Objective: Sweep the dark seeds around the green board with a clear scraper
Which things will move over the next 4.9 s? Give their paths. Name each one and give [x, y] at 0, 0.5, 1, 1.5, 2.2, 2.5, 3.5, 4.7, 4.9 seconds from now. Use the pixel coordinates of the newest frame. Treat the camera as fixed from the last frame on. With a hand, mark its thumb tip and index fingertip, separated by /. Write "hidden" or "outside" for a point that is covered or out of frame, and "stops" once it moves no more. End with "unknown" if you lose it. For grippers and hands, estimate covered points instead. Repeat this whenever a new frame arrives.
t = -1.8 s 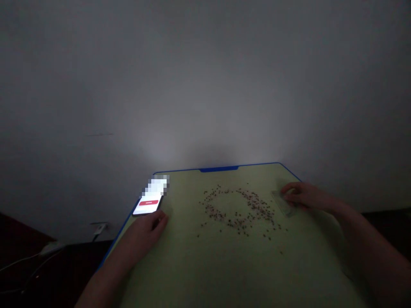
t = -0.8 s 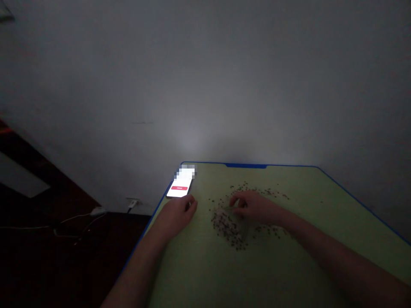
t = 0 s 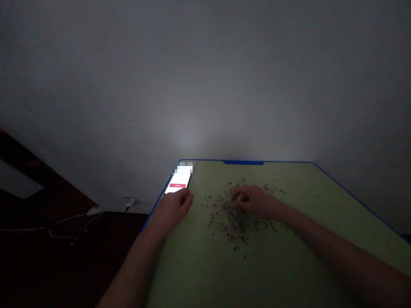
clear plastic scraper: [234, 215] [298, 198] [273, 210] [322, 216] [302, 245] [302, 260] [306, 289] outside [268, 300]
dark seeds: [236, 219] [249, 213] [249, 213] [254, 213] [246, 212] [249, 213] [253, 212] [256, 214] [256, 214]
right hand: [237, 205]/[234, 203] [298, 191]/[293, 189] [277, 201]/[274, 199] [321, 203]/[316, 206] [293, 230]/[291, 235] [294, 242]/[291, 249] [309, 273]/[298, 267] outside [270, 289]/[259, 282]

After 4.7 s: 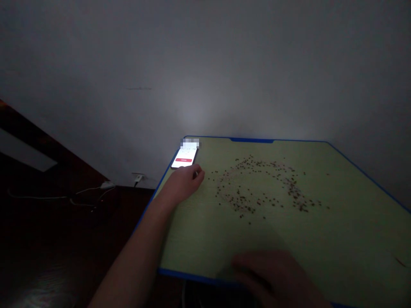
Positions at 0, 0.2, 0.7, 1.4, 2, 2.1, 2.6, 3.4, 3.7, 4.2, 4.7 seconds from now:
clear plastic scraper: [238, 279] [267, 257] [287, 233] [258, 236] [234, 272] [231, 277] [317, 201] [266, 201] [251, 194] [238, 177] [296, 186]
dark seeds: [261, 187] [261, 187] [262, 187] [261, 186] [259, 186] [259, 186] [259, 186] [255, 184] [250, 184] [246, 185] [262, 180]
right hand: [244, 273]/[231, 271] [270, 248]/[259, 243] [289, 219]/[282, 216] [259, 223]/[253, 221] [234, 264]/[230, 270] [233, 273]/[230, 278] [322, 195]/[323, 205] [269, 191]/[262, 188] [255, 183]/[248, 179] [244, 169]/[240, 168] [298, 178]/[292, 174]

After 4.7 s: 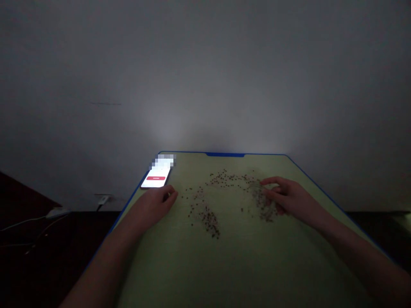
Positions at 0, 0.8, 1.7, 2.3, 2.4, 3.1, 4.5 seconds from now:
clear plastic scraper: [263, 200] [256, 217] [252, 191] [239, 196] [231, 191] [207, 195] [267, 212]
dark seeds: [230, 200] [229, 196] [232, 199] [228, 201] [227, 202] [218, 204] [227, 198]
right hand: [264, 193]/[260, 188] [258, 204]/[253, 207] [252, 183]/[249, 184] [235, 189]/[232, 192] [229, 184]/[228, 187] [210, 189]/[206, 192] [267, 204]/[260, 208]

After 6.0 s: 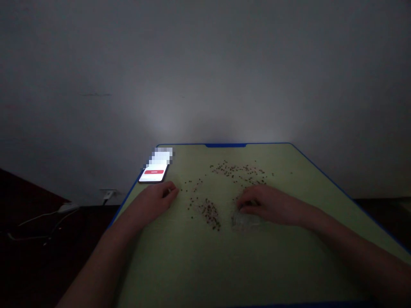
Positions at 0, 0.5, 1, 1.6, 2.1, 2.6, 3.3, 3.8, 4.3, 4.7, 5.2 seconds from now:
clear plastic scraper: [247, 220] [263, 249] [251, 252] [278, 274] [290, 288] [283, 276] [275, 288] [280, 250] [297, 289] [304, 238] [299, 168]
right hand: [243, 211]/[240, 214] [256, 236]/[252, 240] [246, 239]/[242, 244] [268, 259]/[266, 264] [277, 269]/[285, 284] [272, 260]/[274, 273] [260, 269]/[267, 283] [273, 237]/[279, 250] [287, 272]/[300, 292] [306, 226]/[308, 237] [303, 162]/[300, 167]

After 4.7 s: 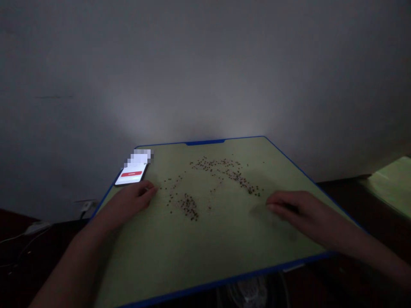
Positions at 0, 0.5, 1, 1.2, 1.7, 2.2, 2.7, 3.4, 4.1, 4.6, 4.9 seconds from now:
clear plastic scraper: [267, 216] [270, 159] [219, 153] [200, 155] [174, 186] [195, 194] [191, 217] [150, 218] [169, 173] [170, 212] [194, 205]
dark seeds: [211, 182] [211, 182] [211, 182] [211, 182] [191, 197] [198, 204] [216, 193] [214, 190] [203, 196] [207, 194] [212, 195]
left hand: [157, 190]/[154, 196] [154, 187]/[152, 197] [135, 177]/[139, 183] [130, 177]/[134, 183] [131, 176]/[134, 183] [133, 177]/[137, 183] [133, 178]/[134, 186] [132, 178]/[137, 184] [133, 178]/[137, 186] stops
right hand: [268, 206]/[271, 215] [272, 153]/[271, 158] [219, 148]/[220, 151] [200, 151]/[201, 153] [170, 179]/[171, 181] [192, 189]/[193, 193] [192, 206]/[195, 211] [148, 206]/[145, 204] [166, 168]/[168, 171] [164, 204]/[164, 208] [190, 196]/[193, 201]

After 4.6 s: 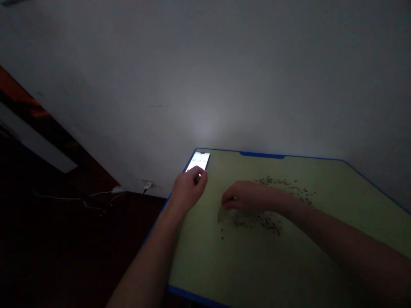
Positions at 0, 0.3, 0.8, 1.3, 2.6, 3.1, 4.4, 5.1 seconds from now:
clear plastic scraper: [230, 215] [256, 216] [242, 226] [224, 207] [216, 209] [216, 208] [231, 229] [241, 240]
dark seeds: [268, 209] [273, 212] [286, 203] [284, 203] [287, 204] [287, 204] [289, 208] [290, 206]
right hand: [226, 205]/[223, 208] [253, 205]/[253, 211] [243, 213]/[243, 219] [223, 200]/[225, 205] [217, 203]/[217, 208] [218, 201]/[218, 207] [231, 219]/[231, 226] [245, 229]/[242, 235]

